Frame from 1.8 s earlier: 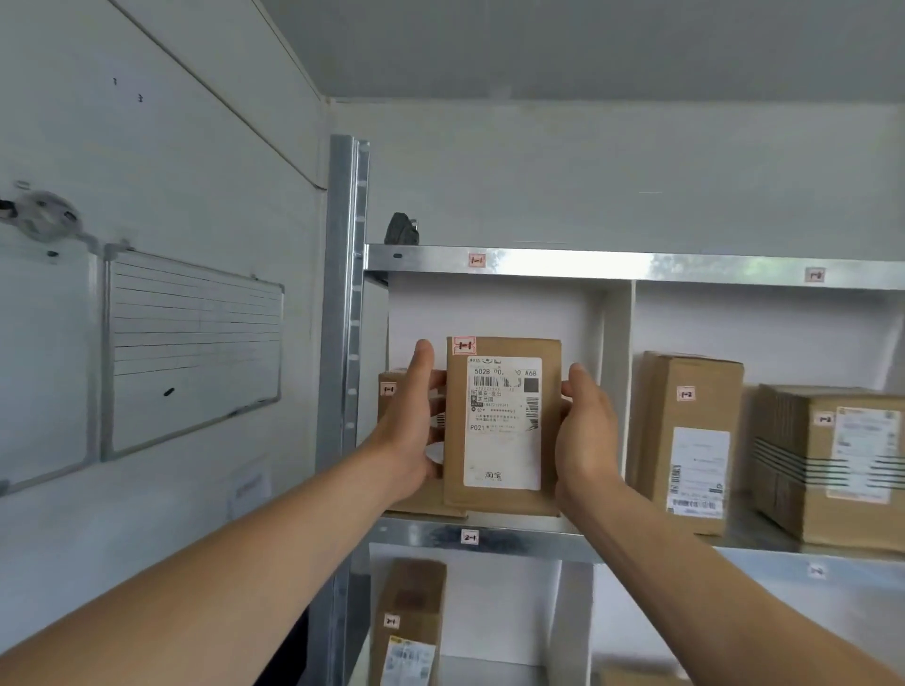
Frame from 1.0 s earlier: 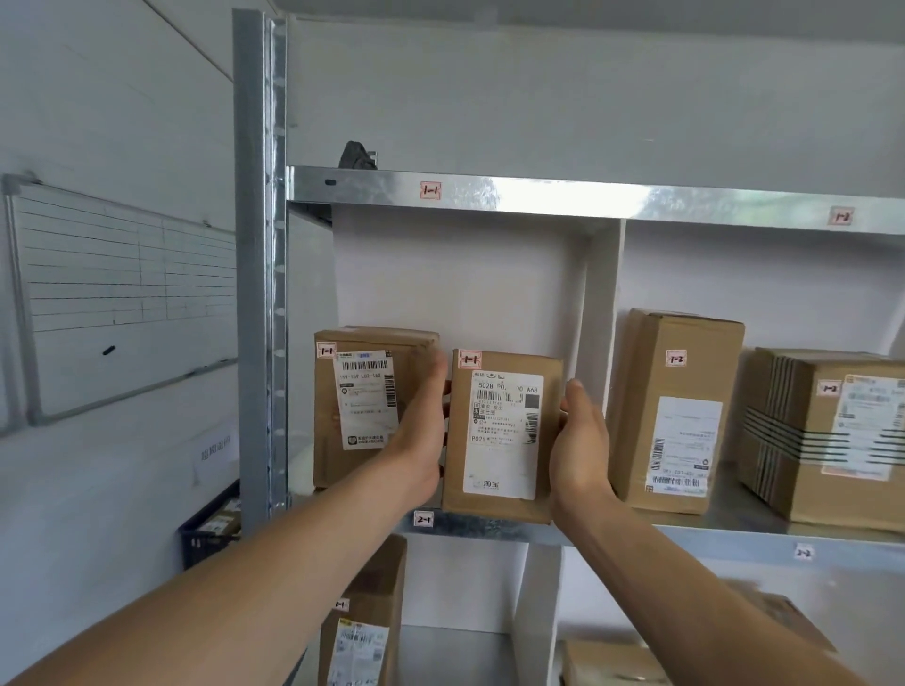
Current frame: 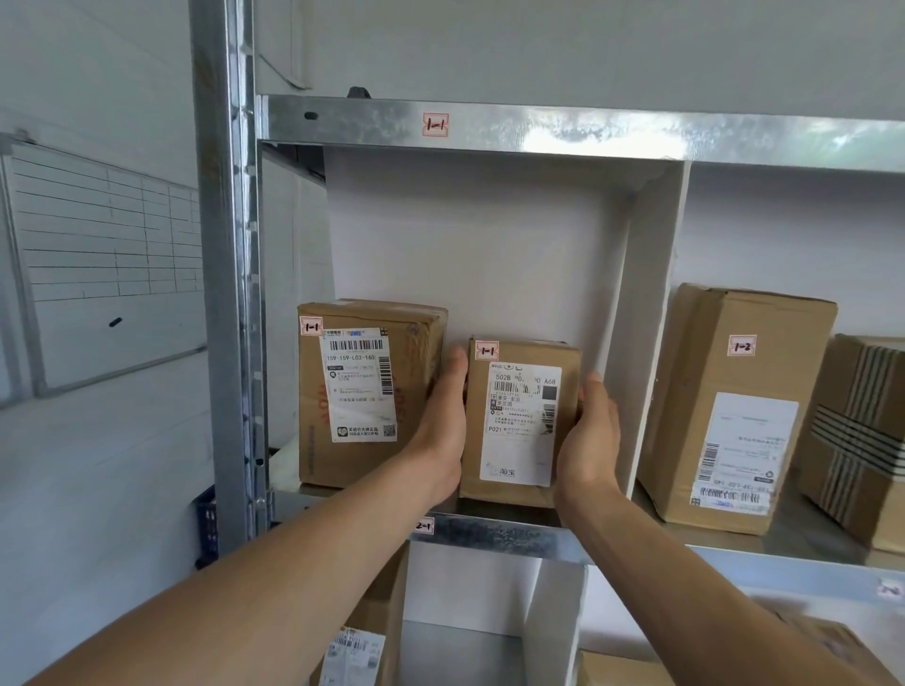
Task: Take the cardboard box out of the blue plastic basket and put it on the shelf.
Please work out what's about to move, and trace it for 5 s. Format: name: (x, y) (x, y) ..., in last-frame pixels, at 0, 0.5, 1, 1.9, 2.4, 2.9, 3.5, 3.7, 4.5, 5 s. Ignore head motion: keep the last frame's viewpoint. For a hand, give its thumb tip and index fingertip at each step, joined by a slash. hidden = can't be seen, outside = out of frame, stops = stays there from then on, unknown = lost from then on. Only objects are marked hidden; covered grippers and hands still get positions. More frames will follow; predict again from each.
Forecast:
small cardboard box with white label: (519, 423) (519, 420) (517, 423) (504, 434) (504, 434) (504, 434) hidden hidden hidden hidden
left hand: (456, 351)/(512, 374) (455, 358)/(498, 373) (452, 354)/(502, 373) (393, 369)/(426, 384) (207, 370)/(309, 376) outside/(103, 379) outside outside outside outside
right hand: (588, 375)/(562, 387) (579, 380)/(562, 399) (579, 379)/(569, 388) (584, 412)/(574, 408) (437, 403)/(418, 409) (209, 389)/(202, 398) (4, 451)/outside outside outside outside

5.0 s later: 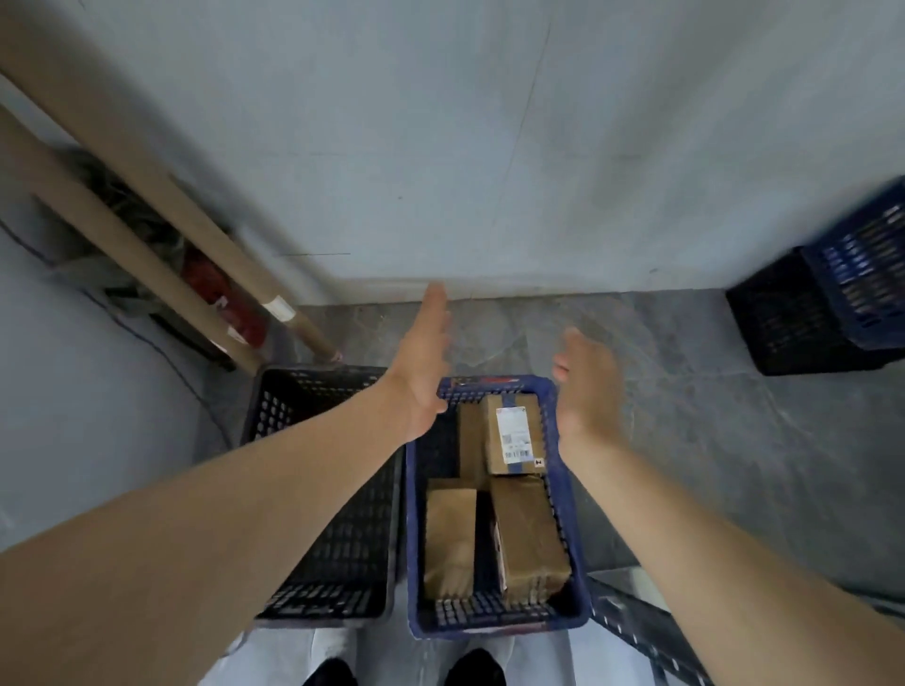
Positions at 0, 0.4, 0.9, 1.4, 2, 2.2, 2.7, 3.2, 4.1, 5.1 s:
cardboard box with blue tape: (515, 434) (515, 434) (515, 434) (515, 434) (503, 434) (500, 432) (501, 431) (517, 448) (507, 484) (478, 513)
left hand: (438, 284)/(451, 310) (452, 386)/(457, 404) (468, 415)/(472, 432) (474, 409)/(476, 426) (472, 416)/(476, 435) (472, 420)/(490, 436) (470, 417)/(488, 434) (476, 413)/(490, 433) (474, 491)/(473, 487) (458, 448)/(452, 451)
right hand: (564, 335)/(557, 340) (545, 426)/(536, 432) (540, 450)/(532, 454) (529, 446)/(527, 454) (534, 449)/(520, 461) (537, 446)/(522, 459) (540, 440)/(530, 453) (544, 461)/(528, 472) (514, 508)/(530, 451) (488, 515)/(508, 542)

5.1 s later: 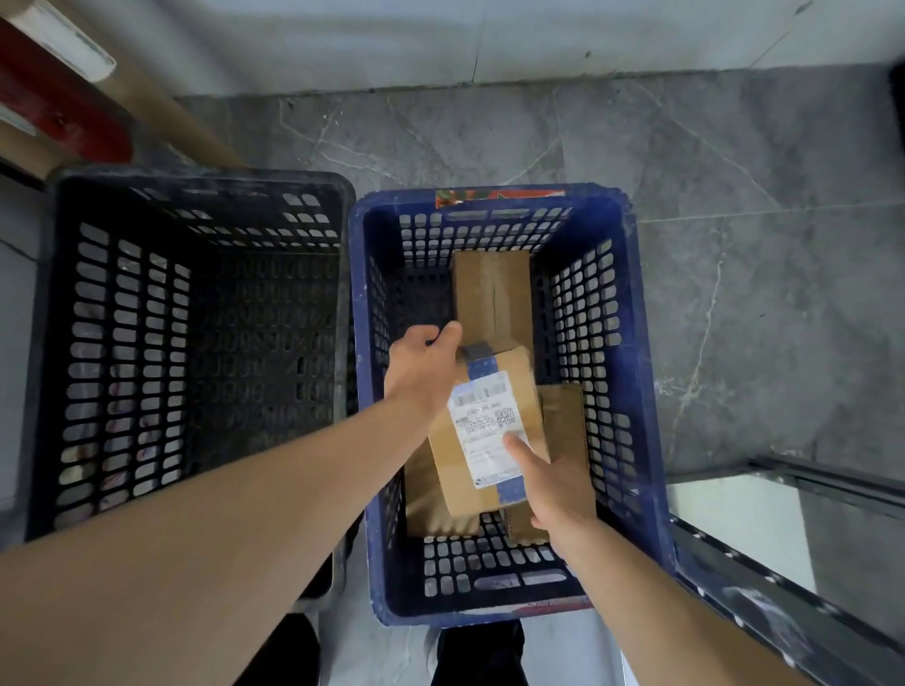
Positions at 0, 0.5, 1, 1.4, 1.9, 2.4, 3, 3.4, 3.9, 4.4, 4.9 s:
cardboard box with blue tape: (485, 429) (481, 425) (500, 372) (853, 86) hidden hidden hidden hidden hidden hidden hidden
left hand: (448, 319)/(439, 325) (441, 335)/(455, 372) (433, 206)/(464, 287) unknown
right hand: (503, 432)/(535, 469) (499, 405)/(505, 421) (574, 316)/(524, 351) unknown

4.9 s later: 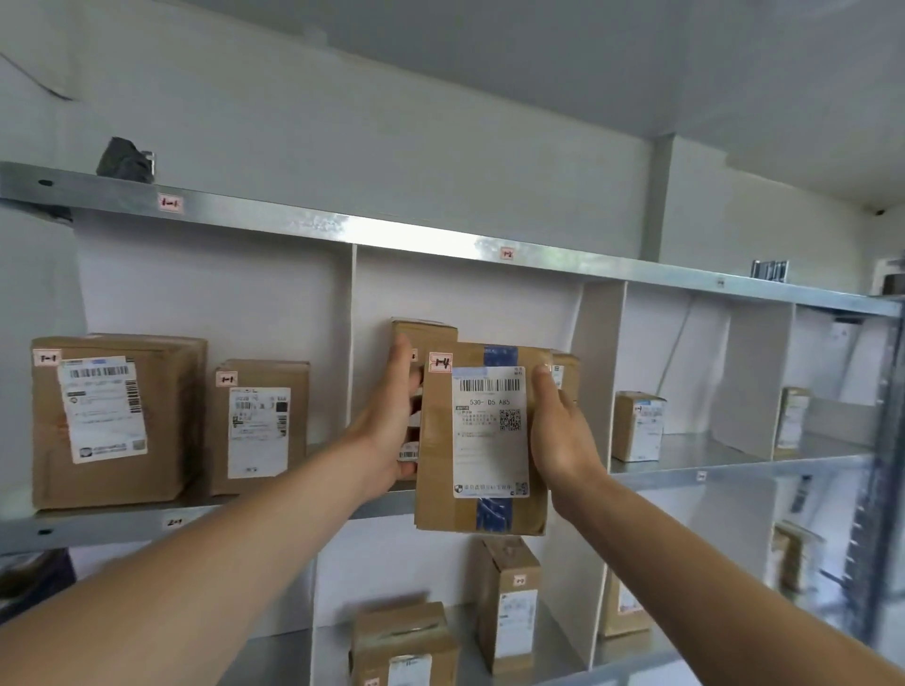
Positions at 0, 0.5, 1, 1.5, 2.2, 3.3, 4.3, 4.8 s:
cardboard box with blue tape: (484, 437) (614, 462) (786, 467) (880, 465) outside outside (860, 413) (860, 413)
left hand: (403, 335)/(455, 368) (543, 356)/(580, 392) (717, 368)/(740, 400) (800, 372)/(831, 401) (859, 368)/(904, 398) (886, 359)/outside (862, 366)/(818, 382) (860, 372)/(809, 384)
right hand: (543, 358)/(518, 384) (682, 393)/(638, 422) (861, 402)/(807, 434) outside outside outside (871, 384)/(836, 397) (884, 385)/(834, 396)

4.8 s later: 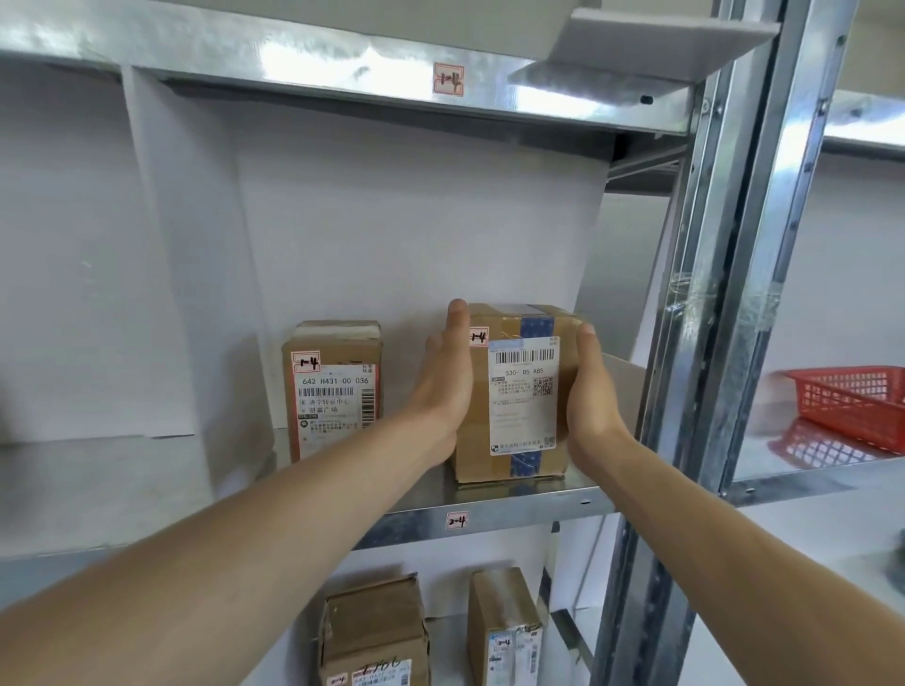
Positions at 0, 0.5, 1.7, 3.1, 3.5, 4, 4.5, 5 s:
cardboard box with blue tape: (515, 395) (519, 395) (468, 417) hidden hidden hidden hidden hidden
left hand: (463, 290)/(475, 322) (458, 290)/(468, 315) (210, 305)/(330, 366) unknown
right hand: (585, 321)/(534, 347) (594, 318)/(544, 333) (361, 290)/(394, 260) unknown

